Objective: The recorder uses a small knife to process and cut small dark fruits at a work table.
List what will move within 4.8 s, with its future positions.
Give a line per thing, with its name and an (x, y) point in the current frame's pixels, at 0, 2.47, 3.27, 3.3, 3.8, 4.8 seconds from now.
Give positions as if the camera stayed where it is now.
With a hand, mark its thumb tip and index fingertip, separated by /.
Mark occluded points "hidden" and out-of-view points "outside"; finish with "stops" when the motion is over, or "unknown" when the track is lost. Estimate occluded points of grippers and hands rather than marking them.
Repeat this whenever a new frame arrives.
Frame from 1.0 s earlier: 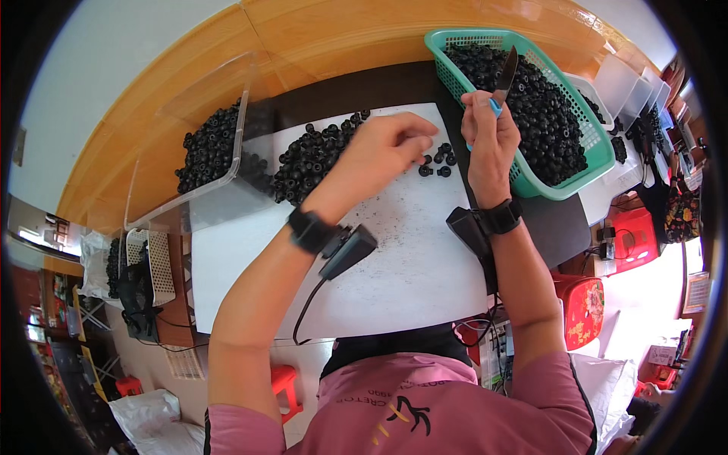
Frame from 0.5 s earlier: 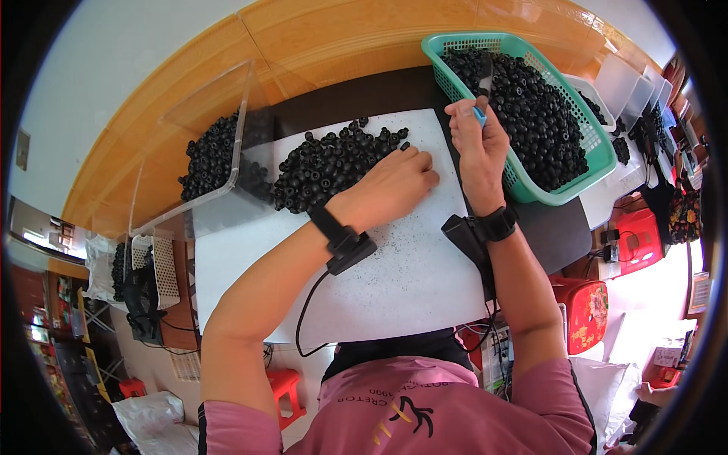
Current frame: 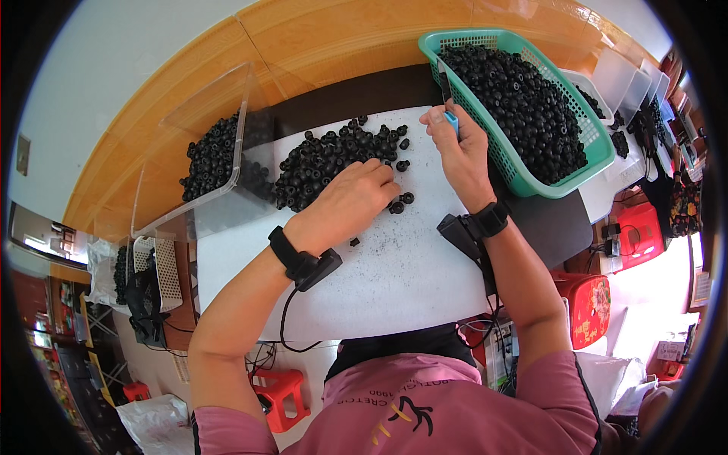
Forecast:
small knife with blue handle: (448, 104) (392, 152) (368, 186) (368, 186) (368, 187) (374, 175)
left hand: (377, 199)/(394, 191) (368, 198)/(366, 181) (352, 188)/(355, 174) (352, 188)/(355, 175) (349, 188)/(354, 174) (357, 187)/(360, 173)
right hand: (434, 113)/(427, 120) (376, 180)/(376, 183) (373, 195)/(376, 189) (373, 195)/(377, 189) (371, 197)/(374, 188) (374, 186)/(379, 183)

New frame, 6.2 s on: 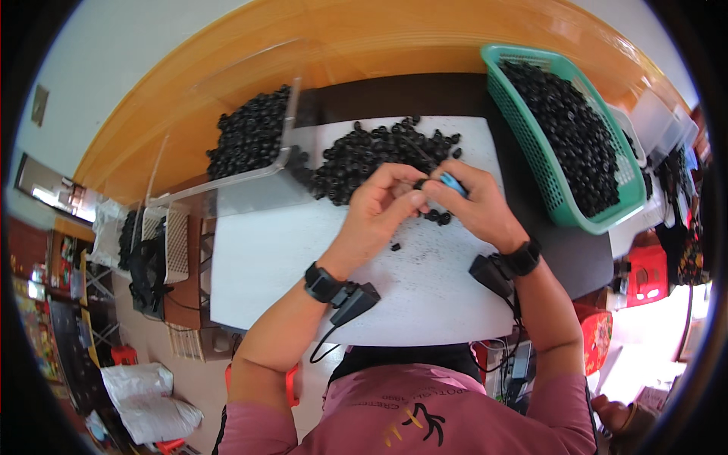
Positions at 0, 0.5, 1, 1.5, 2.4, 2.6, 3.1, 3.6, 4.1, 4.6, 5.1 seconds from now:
small knife with blue handle: (437, 171) (483, 134) (500, 125) (461, 142) (455, 157) (451, 163) (455, 160) (444, 166) (424, 185) (422, 186) (432, 169)
small dark round fruit: (420, 185) (280, 72) hidden hidden hidden hidden hidden hidden hidden hidden hidden
small dark round fruit: hidden hidden hidden (436, 175) (429, 182) (426, 186) (424, 185) (419, 179) (412, 175) (411, 175) (415, 180)
left hand: (419, 196)/(421, 177) (279, 100)/(301, 75) (448, 182)/(455, 173) (430, 183)/(429, 171) (430, 195)/(429, 173) (425, 197)/(424, 175) (425, 200)/(427, 181) (418, 191)/(420, 174) (409, 185)/(413, 171) stops
right hand: (427, 189)/(431, 192) (472, 149)/(463, 162) (487, 136)/(477, 144) (447, 159)/(446, 164) (444, 174)/(431, 182) (439, 179)/(428, 188) (438, 182)/(427, 187) (430, 183)/(429, 184) (426, 197)/(433, 186) (426, 197)/(431, 188) (423, 187)/(433, 186)

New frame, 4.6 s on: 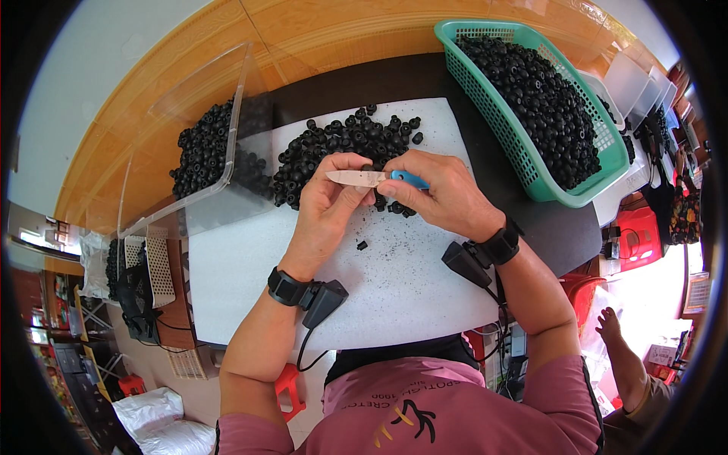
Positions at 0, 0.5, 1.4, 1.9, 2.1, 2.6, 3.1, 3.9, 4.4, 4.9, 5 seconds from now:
small knife with blue handle: (382, 179) (391, 159) (439, 112) (436, 121) (426, 134) (406, 155) (400, 162) (383, 183) (391, 160) (399, 159) (399, 154)
small dark round fruit: hidden hidden (419, 198) (419, 186) (387, 169) (381, 179) (378, 180) (368, 173) (372, 176) stops
left hand: (365, 181)/(367, 163) (369, 183)/(371, 165) (391, 188)/(395, 180) (418, 196)/(416, 181) (389, 180)/(385, 165) (384, 195)/(386, 173) (377, 192)/(379, 174) (363, 184)/(367, 168) (370, 187)/(372, 170) (378, 194)/(380, 176) (376, 189)/(378, 172)
right hand: (386, 190)/(393, 178) (382, 180)/(394, 176) (426, 128)/(422, 138) (422, 135)/(421, 143) (409, 152)/(409, 160) (391, 179)/(395, 185) (389, 179)/(393, 186) (384, 196)/(399, 189) (386, 174)/(400, 179) (391, 176)/(394, 183) (392, 173)/(393, 179)

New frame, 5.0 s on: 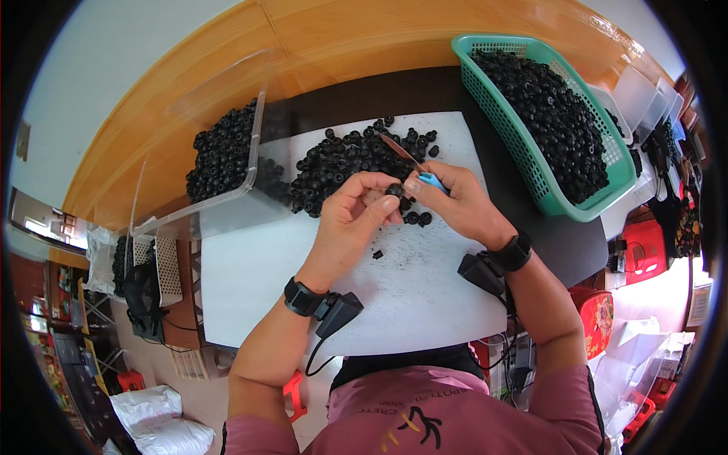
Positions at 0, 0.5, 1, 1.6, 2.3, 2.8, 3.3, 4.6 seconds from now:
small knife with blue handle: (417, 167) (415, 176) (435, 152) (457, 126) (426, 158) (424, 160) (429, 160) (405, 190)
small dark round fruit: hidden hidden hidden (423, 217) (406, 179) (404, 189) (406, 188) (392, 180)
left hand: (394, 201)/(396, 184) (399, 204)/(398, 188) (387, 195)/(391, 182) (421, 224)/(418, 211) (401, 191)/(394, 182) (405, 199)/(402, 182) (410, 202)/(406, 182) (387, 189)/(390, 175)
right hand: (410, 185)/(410, 191) (406, 194)/(411, 199) (423, 169)/(422, 180) (446, 140)/(440, 153) (417, 176)/(414, 180) (415, 181)/(417, 190) (419, 185)/(420, 192) (408, 204)/(413, 194)

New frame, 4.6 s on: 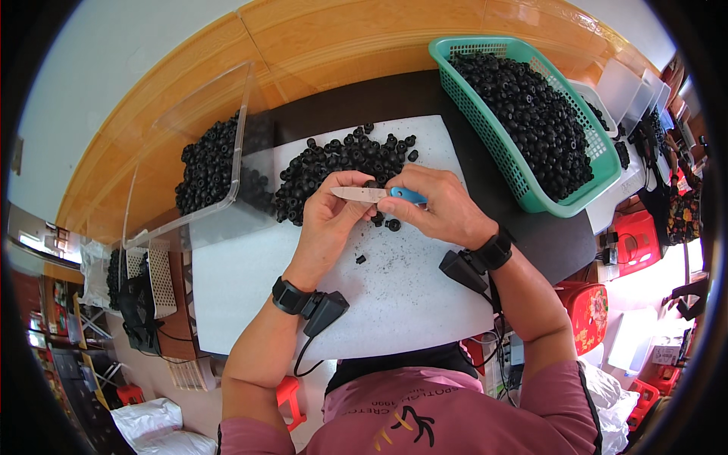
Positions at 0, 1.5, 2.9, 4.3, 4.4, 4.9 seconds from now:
small knife with blue handle: (383, 195) (384, 195) (384, 195) (393, 174) stops
left hand: (366, 194)/(369, 180) (367, 196)/(370, 179) (368, 195)/(372, 178) (379, 206)/(380, 186) stops
right hand: (387, 208)/(392, 198) (386, 208)/(394, 196) (387, 206)/(393, 197) (383, 195)/(389, 198) stops

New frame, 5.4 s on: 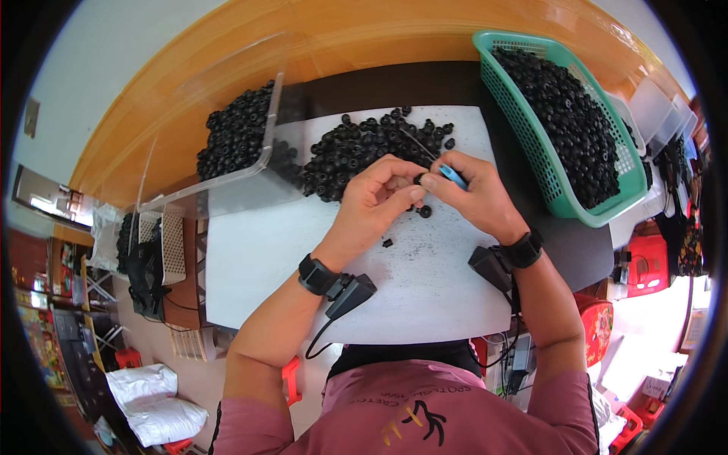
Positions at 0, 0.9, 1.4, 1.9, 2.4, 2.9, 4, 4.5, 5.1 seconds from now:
small knife with blue handle: (438, 163) (466, 127) (450, 141) (444, 150) (441, 153) (438, 156) (414, 183) (421, 172) (428, 159)
small dark round fruit: hidden (429, 182) (423, 168) (417, 173) (416, 176) (415, 178) (404, 170) stops
left hand: (419, 191)/(422, 175) (426, 182)/(422, 172) (422, 184)/(419, 169) (418, 187)/(419, 167) (415, 190)/(417, 170) (415, 188)/(417, 172) (399, 179)/(406, 168) (400, 182)/(403, 169) (403, 185)/(405, 171)
right hand: (424, 182)/(434, 184) (453, 138)/(449, 157) (437, 152)/(442, 169) (428, 173)/(430, 179) unknown

